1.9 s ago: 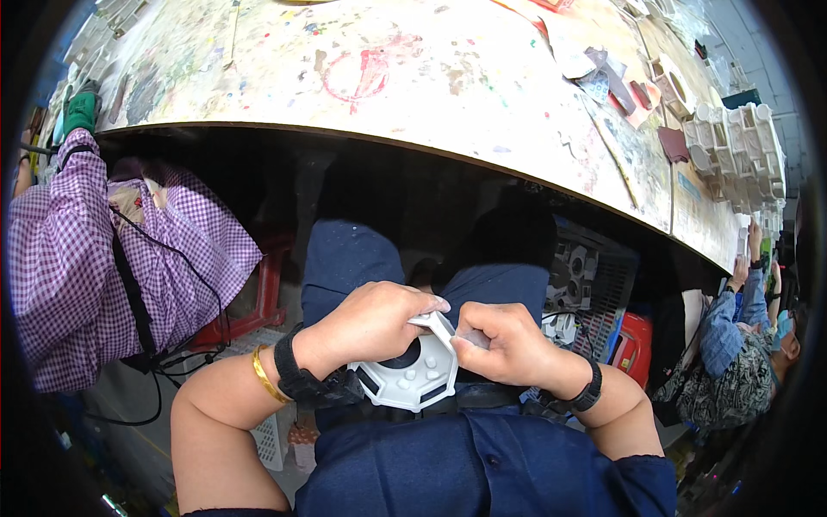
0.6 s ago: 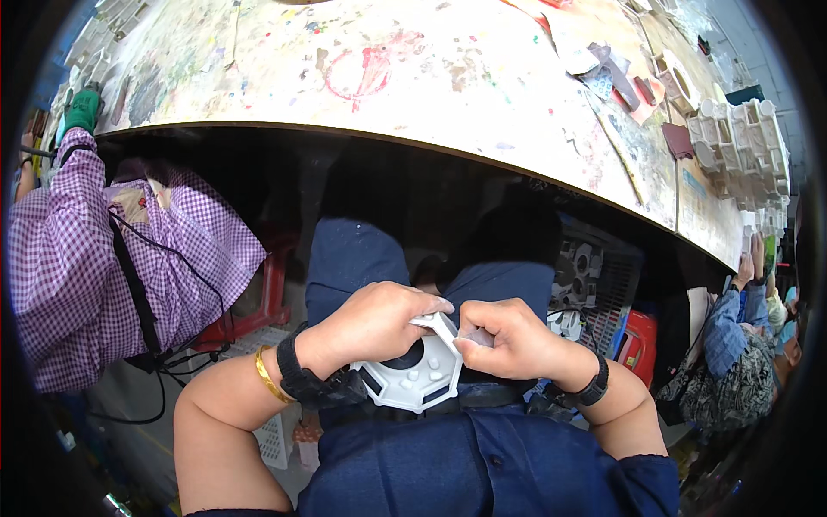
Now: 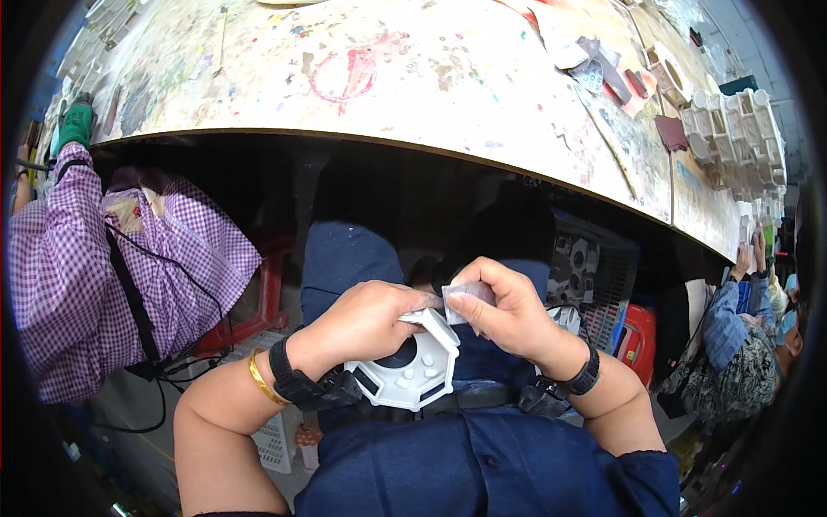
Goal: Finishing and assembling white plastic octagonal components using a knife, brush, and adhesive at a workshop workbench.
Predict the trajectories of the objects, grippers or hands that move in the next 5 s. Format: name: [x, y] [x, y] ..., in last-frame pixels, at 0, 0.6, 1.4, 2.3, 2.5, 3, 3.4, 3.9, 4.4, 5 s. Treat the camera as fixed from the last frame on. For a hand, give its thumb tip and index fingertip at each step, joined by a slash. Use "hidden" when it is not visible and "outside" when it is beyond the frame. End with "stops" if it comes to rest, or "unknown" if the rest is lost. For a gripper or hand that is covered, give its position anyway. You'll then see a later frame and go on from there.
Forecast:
small sandpaper piece: [467, 300] [466, 318] [462, 325] [462, 321] [461, 318] [466, 324] [468, 316] [469, 322] [461, 319] [475, 311]
right hand: [453, 298]/[459, 297] [450, 326]/[460, 311] [445, 338]/[452, 327] [455, 332]/[457, 321] [451, 331]/[454, 320] [451, 336]/[455, 323] [450, 325]/[457, 312] [448, 335]/[457, 324] [439, 328]/[452, 317] [463, 321]/[467, 319]

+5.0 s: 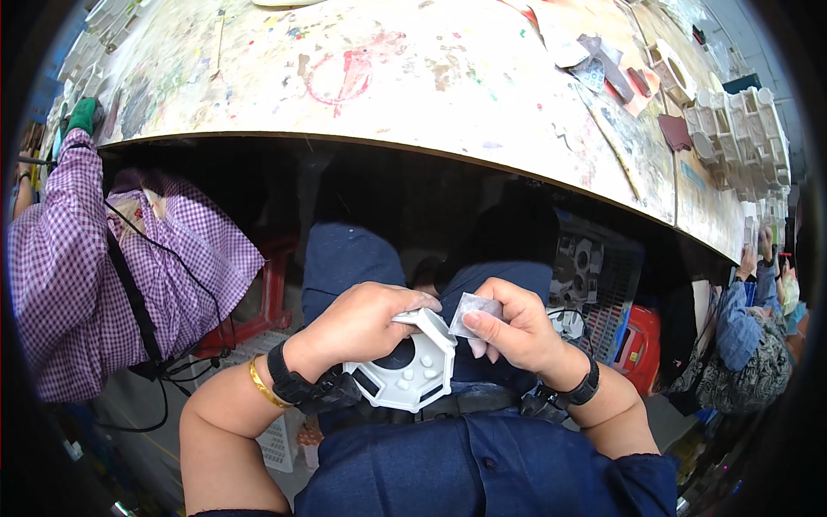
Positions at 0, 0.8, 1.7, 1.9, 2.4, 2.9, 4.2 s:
small sandpaper piece: [476, 314] [465, 324] [466, 328] [462, 324] [473, 338] [471, 339] [478, 342]
left hand: [409, 324]/[436, 306] [415, 322]/[434, 302] [421, 325]/[439, 307] [421, 322]/[442, 307] [420, 324]/[444, 309] [412, 324]/[444, 309] [425, 328]/[453, 314]
right hand: [463, 324]/[467, 322] [450, 334]/[463, 332] [450, 337]/[467, 339] [447, 334]/[467, 337] [460, 348]/[478, 352] [451, 344]/[476, 345] [459, 346]/[480, 349]

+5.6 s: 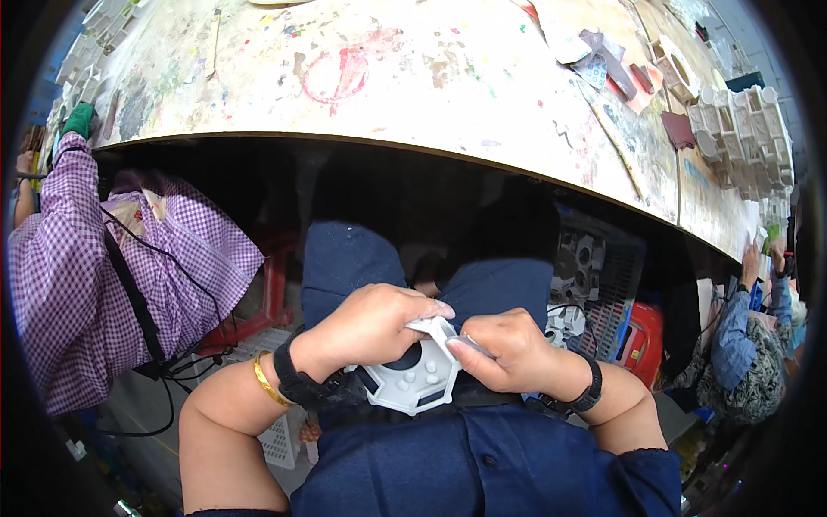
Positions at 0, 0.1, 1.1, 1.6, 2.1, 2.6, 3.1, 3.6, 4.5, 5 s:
white octagonal plastic frame: [411, 367] [412, 366] [406, 366] [412, 372] [401, 357] [390, 354] [389, 339] [416, 258] [424, 238] [410, 244]
small sandpaper piece: [470, 345] [479, 350] [488, 338] [468, 343] [543, 214] [507, 95] stops
left hand: [419, 327]/[450, 314] [418, 327]/[452, 315] [410, 327]/[445, 311] [415, 334]/[452, 318] [406, 319]/[437, 300] [389, 318]/[425, 294] [391, 307]/[411, 268] [334, 221]/[331, 165] [379, 256]/[366, 195] [384, 275]/[363, 205]
right hand: [455, 349]/[474, 353] [461, 354]/[480, 356] [466, 352]/[471, 341] [446, 352]/[460, 342] [528, 212]/[529, 220] [443, 332]/[452, 324] [443, 341]/[447, 290] [466, 277]/[469, 238] [460, 270]/[469, 225] [623, 150]/[635, 129]

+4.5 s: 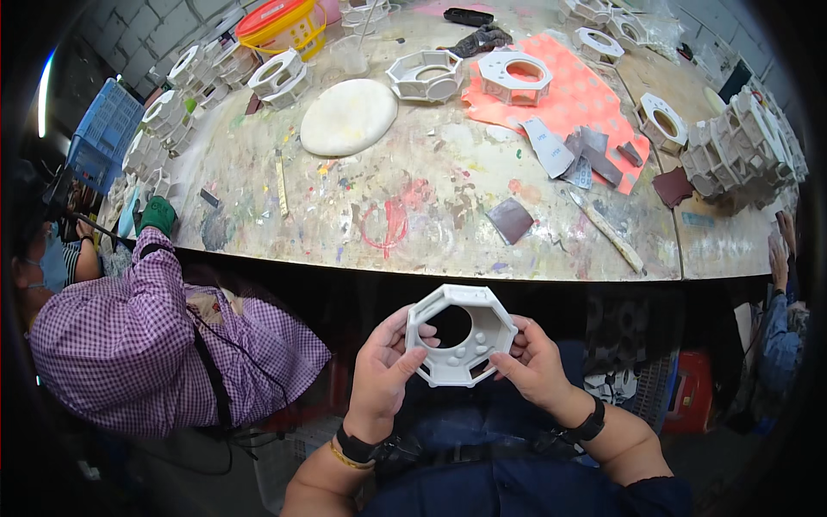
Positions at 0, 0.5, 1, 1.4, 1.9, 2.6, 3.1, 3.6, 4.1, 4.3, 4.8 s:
white octagonal plastic frame: [460, 336] [449, 342] [445, 348] [446, 375] [451, 392] [454, 393] [450, 398] [454, 409] [453, 409] [451, 410] [447, 412]
knife with white wrapped handle: [607, 233] [607, 233] [602, 214] [575, 296] [532, 368] [515, 381] [523, 372] [502, 370] [505, 387] [500, 387] [490, 391]
left hand: [426, 352]/[415, 308] [430, 365]/[413, 316] [412, 359]/[408, 315] [416, 374]/[423, 330] [441, 401]/[443, 340] [446, 408]/[455, 361] [441, 396]/[449, 361] [449, 407]/[461, 375] [449, 402]/[461, 372] [445, 400]/[457, 372] [436, 399]/[449, 374]
right hand: [490, 357]/[497, 321] [615, 233]/[622, 212] [616, 219]/[612, 204] [576, 303]/[571, 293] [531, 379]/[529, 360] [520, 391]/[526, 379] [525, 380]/[527, 363] [505, 381]/[514, 369] [524, 394]/[517, 384] [517, 394]/[512, 385] [494, 400]/[501, 391]

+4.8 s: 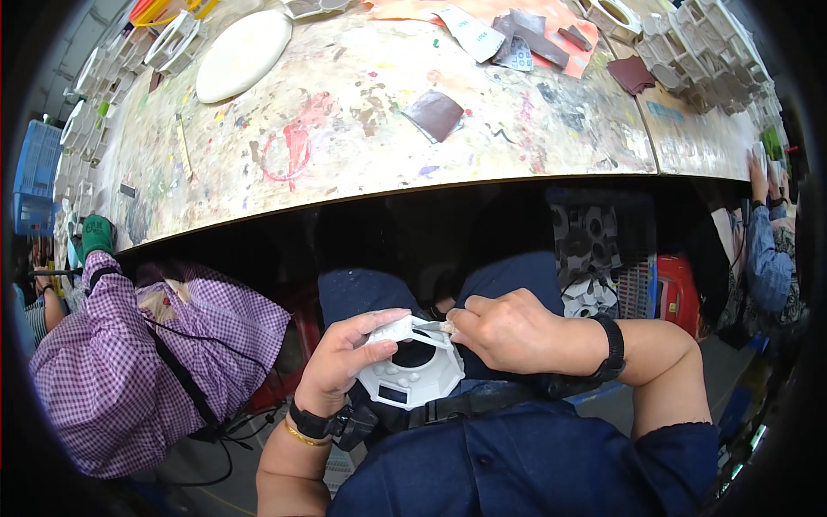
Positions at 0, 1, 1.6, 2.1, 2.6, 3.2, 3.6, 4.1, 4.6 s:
white octagonal plastic frame: [411, 362] [412, 364] [395, 352] [393, 351] [387, 344] [367, 340] [344, 331] [349, 304] [334, 290]
knife with white wrapped handle: [456, 328] [450, 332] [486, 327] [481, 336] [470, 333] [482, 289] [529, 307] [530, 265] [563, 230]
left hand: [394, 349]/[405, 316] [393, 349]/[404, 318] [358, 330]/[374, 304] [354, 331]/[372, 303] [348, 333]/[359, 298] [306, 338]/[325, 286] [272, 339]/[294, 279] [278, 299]/[301, 254] [261, 290]/[281, 248]
right hand: [463, 338]/[469, 326] [467, 343]/[463, 328] [484, 338]/[475, 317] [482, 348]/[472, 328] [474, 342]/[477, 330] [484, 305]/[456, 271] [519, 272]/[479, 274] [497, 281]/[483, 265] [508, 258]/[508, 249]

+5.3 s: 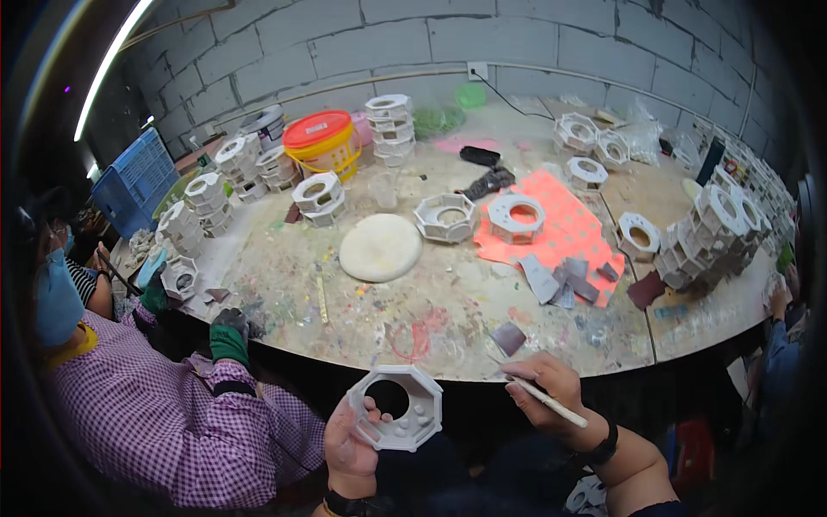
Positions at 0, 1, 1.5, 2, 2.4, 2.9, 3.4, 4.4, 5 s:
white octagonal plastic frame: [395, 407] [360, 385] [357, 378] [353, 382] [356, 381] [354, 390] [367, 390] [402, 398] [417, 403]
knife with white wrapped handle: [540, 396] [438, 285] [443, 263] [437, 250] [409, 242] [403, 258] [405, 301] [374, 238] [426, 319]
round white disc: [380, 247] [380, 247] [380, 247] [380, 247] [382, 249] [361, 269] [352, 274] [375, 293] [383, 298]
left hand: [347, 410]/[361, 388] [317, 390]/[331, 368] [311, 381]/[329, 360] [308, 385]/[324, 365] [310, 383]/[327, 364] [330, 387]/[329, 365] [357, 381]/[359, 355] [398, 391]/[406, 364] [401, 389]/[408, 364]
right hand: [509, 384]/[508, 368] [421, 288]/[418, 275] [425, 265]/[416, 251] [416, 256]/[412, 244] [407, 241]/[395, 225] [397, 258]/[393, 246] [418, 296]/[395, 286] [391, 257]/[372, 252] [434, 335]/[422, 319]

